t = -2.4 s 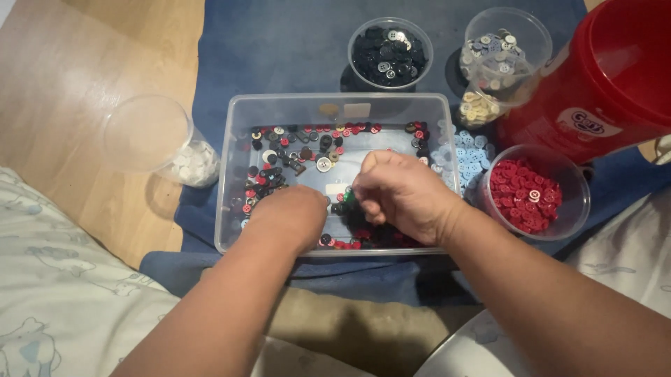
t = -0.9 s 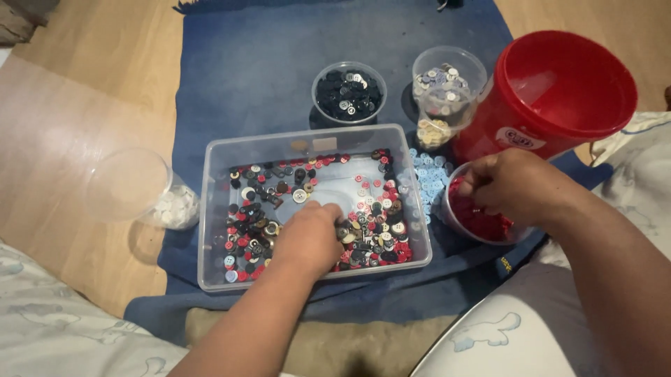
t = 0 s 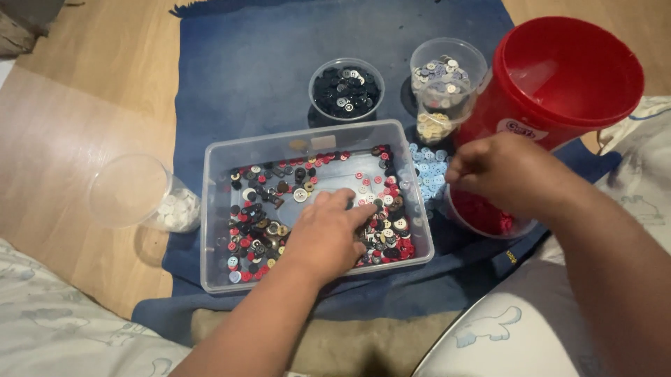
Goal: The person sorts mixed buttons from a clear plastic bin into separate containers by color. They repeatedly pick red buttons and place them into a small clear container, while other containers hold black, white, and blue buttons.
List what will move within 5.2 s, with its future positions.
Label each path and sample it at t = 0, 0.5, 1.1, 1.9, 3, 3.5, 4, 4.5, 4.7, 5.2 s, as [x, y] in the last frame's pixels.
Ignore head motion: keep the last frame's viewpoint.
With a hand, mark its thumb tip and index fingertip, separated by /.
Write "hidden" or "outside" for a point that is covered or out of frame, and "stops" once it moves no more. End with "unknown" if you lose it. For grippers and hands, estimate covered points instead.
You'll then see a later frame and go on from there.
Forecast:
left hand: [360, 245]/[370, 211] [316, 246]/[326, 239] [317, 231]/[329, 217] [320, 237]/[325, 226] [311, 239]/[315, 232] [312, 236]/[315, 236] [316, 244]/[320, 246] [315, 237]/[316, 243] [316, 231]/[316, 236] [320, 226]/[323, 230]
right hand: [461, 177]/[446, 183] [340, 246]/[342, 242] [351, 223]/[344, 218] [361, 196]/[359, 200] [336, 254]/[331, 247] [349, 203]/[349, 200] [333, 246]/[332, 244] [346, 200]/[343, 205] [339, 208]/[336, 209] [335, 224]/[337, 226]

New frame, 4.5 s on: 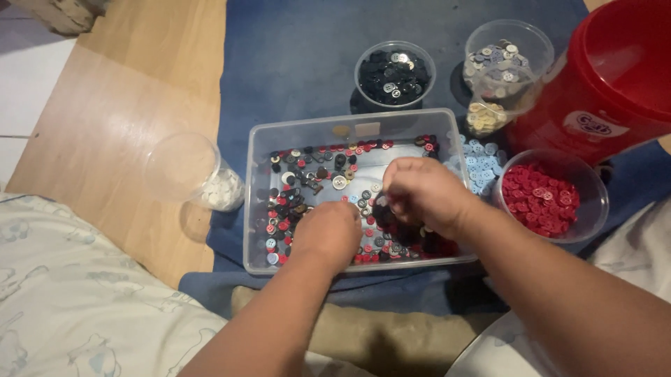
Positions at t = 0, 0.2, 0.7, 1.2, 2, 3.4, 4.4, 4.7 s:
left hand: [352, 223]/[352, 230] [354, 217]/[353, 223] [358, 213]/[360, 217] [356, 219]/[359, 223] [391, 201]/[393, 197] [362, 219]/[362, 217] [379, 216]/[379, 220] [375, 211]/[391, 205]
right hand: [388, 189]/[384, 193] [381, 196]/[377, 197] [373, 212]/[375, 215] [373, 243]/[371, 242] [388, 183]/[385, 198] [416, 203]/[408, 201] [393, 208]/[400, 207] [430, 161]/[417, 159]

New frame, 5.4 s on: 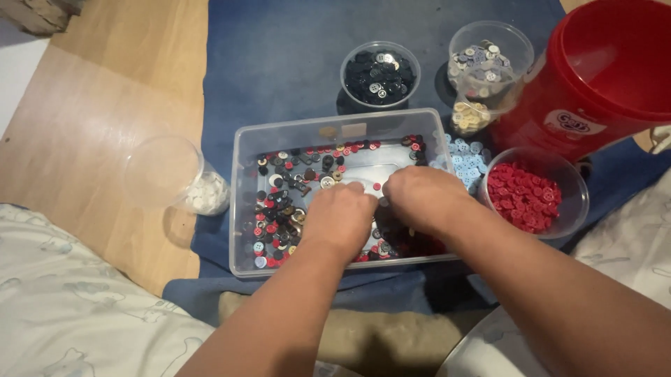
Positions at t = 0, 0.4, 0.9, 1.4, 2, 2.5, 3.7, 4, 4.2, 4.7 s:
left hand: [361, 208]/[364, 213] [373, 196]/[376, 209] [397, 179]/[395, 186] [388, 197]/[385, 198] [369, 213]/[366, 216] [348, 209]/[355, 205] [360, 207]/[364, 198] [360, 206]/[362, 201] [358, 210]/[361, 208] [349, 200]/[351, 200]
right hand: [400, 202]/[406, 206] [389, 204]/[397, 212] [402, 169]/[386, 175] [451, 177]/[451, 183] [488, 166]/[471, 164] [369, 228]/[351, 206] [367, 204]/[367, 191] [358, 206]/[362, 193] [359, 205]/[359, 196] [378, 151]/[372, 150]

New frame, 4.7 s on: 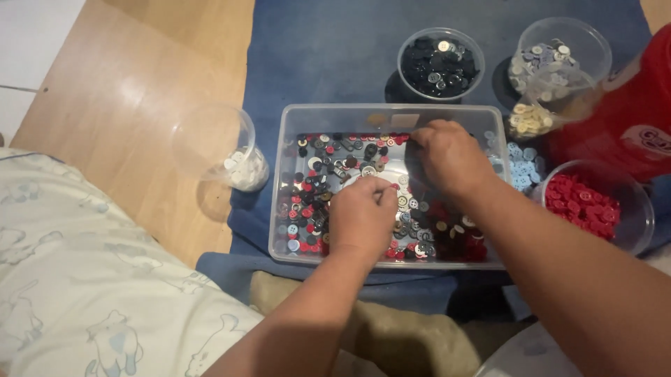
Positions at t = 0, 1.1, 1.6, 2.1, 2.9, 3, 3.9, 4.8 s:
white button: hidden hidden hidden hidden [411, 191] [409, 190] [220, 109] hidden
left hand: [393, 192]/[393, 192] [393, 192]/[393, 193] [389, 195]/[392, 195] [392, 191]/[393, 192] [404, 197]/[401, 193] [406, 200]/[403, 194] [224, 118]/[221, 123] [393, 203]/[395, 202]
right hand: [424, 144]/[417, 142] [413, 200]/[418, 188] [405, 195]/[398, 192] [406, 192]/[406, 194] [410, 184]/[408, 182] [410, 182]/[408, 177] [437, 163]/[431, 158] [438, 198]/[427, 195]

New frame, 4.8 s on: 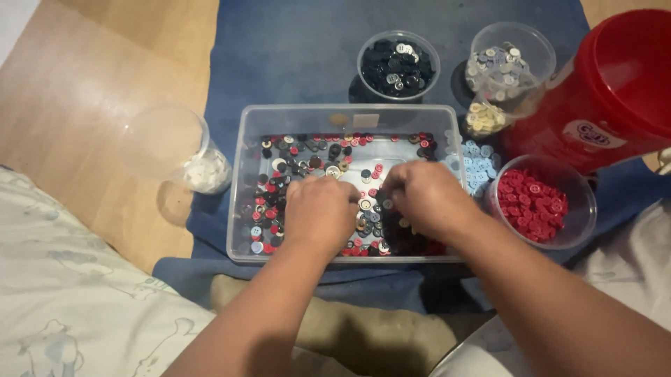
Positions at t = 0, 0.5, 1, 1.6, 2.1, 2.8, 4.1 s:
left hand: [355, 204]/[358, 203] [369, 209]/[374, 204] [391, 205]/[390, 203] [367, 198]/[373, 195] [334, 182]/[339, 178] [348, 177]/[348, 177] [383, 145]/[379, 150]
right hand: [397, 198]/[387, 196] [394, 203]/[393, 205] [419, 215]/[426, 217] [419, 216]/[420, 218] [414, 219]/[420, 221] [405, 196]/[401, 196] [404, 211]/[408, 219]

